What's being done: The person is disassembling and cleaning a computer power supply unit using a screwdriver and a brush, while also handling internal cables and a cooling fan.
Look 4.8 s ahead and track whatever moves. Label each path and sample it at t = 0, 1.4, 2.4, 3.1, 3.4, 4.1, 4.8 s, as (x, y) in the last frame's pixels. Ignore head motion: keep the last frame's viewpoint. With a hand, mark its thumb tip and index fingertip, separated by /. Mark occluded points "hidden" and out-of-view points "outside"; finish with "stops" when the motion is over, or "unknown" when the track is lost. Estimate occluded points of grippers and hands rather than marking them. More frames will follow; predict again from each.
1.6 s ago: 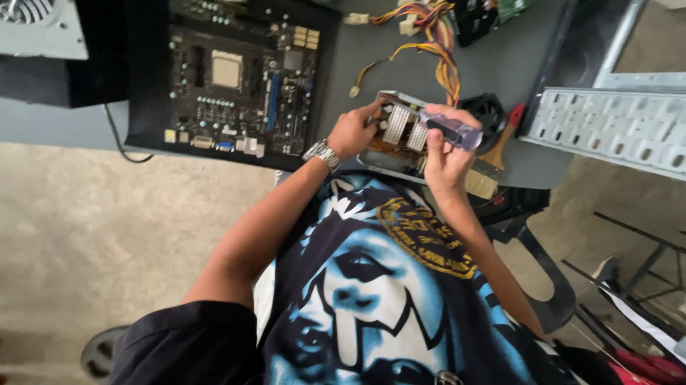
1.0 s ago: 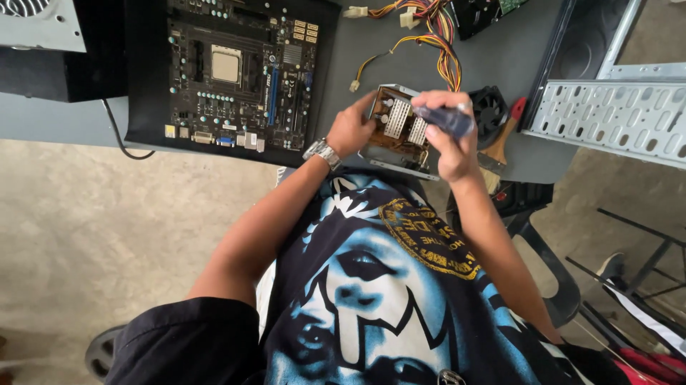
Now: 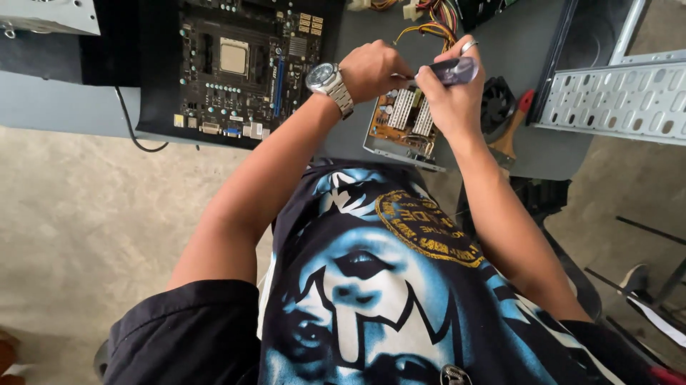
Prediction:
screwdriver with translucent purple handle: (446, 73) (444, 70) (438, 69) (435, 75) (442, 71) (461, 70) (454, 75)
left hand: (405, 83)/(407, 81) (413, 85)/(400, 73) (409, 93)/(407, 79) (417, 90)/(402, 73) (413, 81)/(400, 80) (418, 79)/(400, 77) (410, 80)/(397, 76)
right hand: (424, 67)/(444, 68) (431, 89)/(412, 71) (445, 60)/(466, 46) (434, 65)/(468, 59) (465, 76)/(466, 28) (470, 74)/(476, 40) (443, 83)/(471, 69)

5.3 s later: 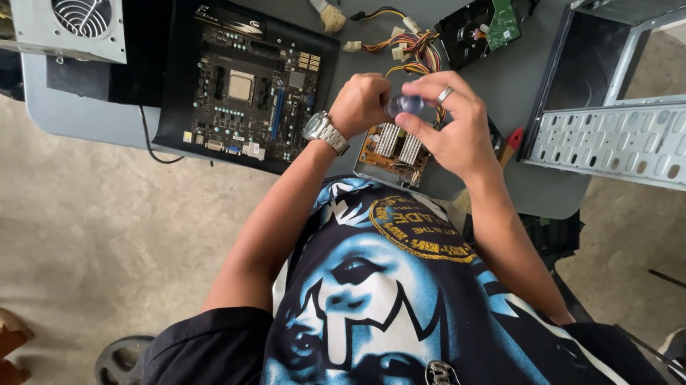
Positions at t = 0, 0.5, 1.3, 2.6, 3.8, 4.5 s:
screwdriver with translucent purple handle: (403, 106) (399, 102) (404, 94) (411, 103) (420, 118) (412, 133)
left hand: (390, 109)/(378, 107) (396, 115)/(377, 106) (384, 111)/(387, 109) (386, 113)/(380, 109) (362, 126)/(365, 138) (344, 144)/(347, 152)
right hand: (398, 115)/(403, 91) (397, 116)/(399, 87) (409, 105)/(413, 76) (400, 114)/(417, 66) (423, 116)/(429, 94) (406, 132)/(414, 114)

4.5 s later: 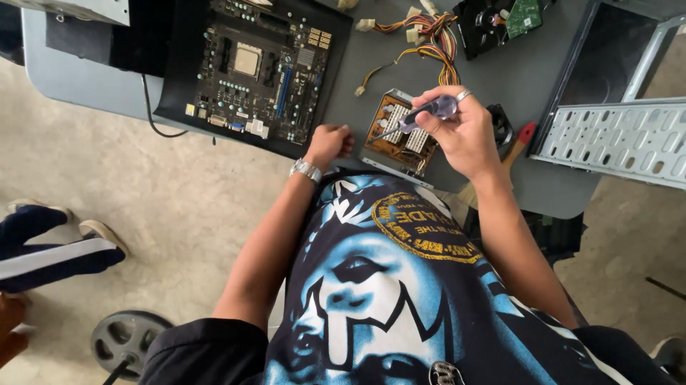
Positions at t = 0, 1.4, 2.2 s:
screwdriver with translucent purple handle: (421, 115) (401, 134) (381, 149)
left hand: (349, 128)/(352, 136) (373, 145)/(375, 136) (372, 151)/(368, 151)
right hand: (415, 114)/(425, 96) (384, 146)/(387, 130) (375, 163)/(375, 149)

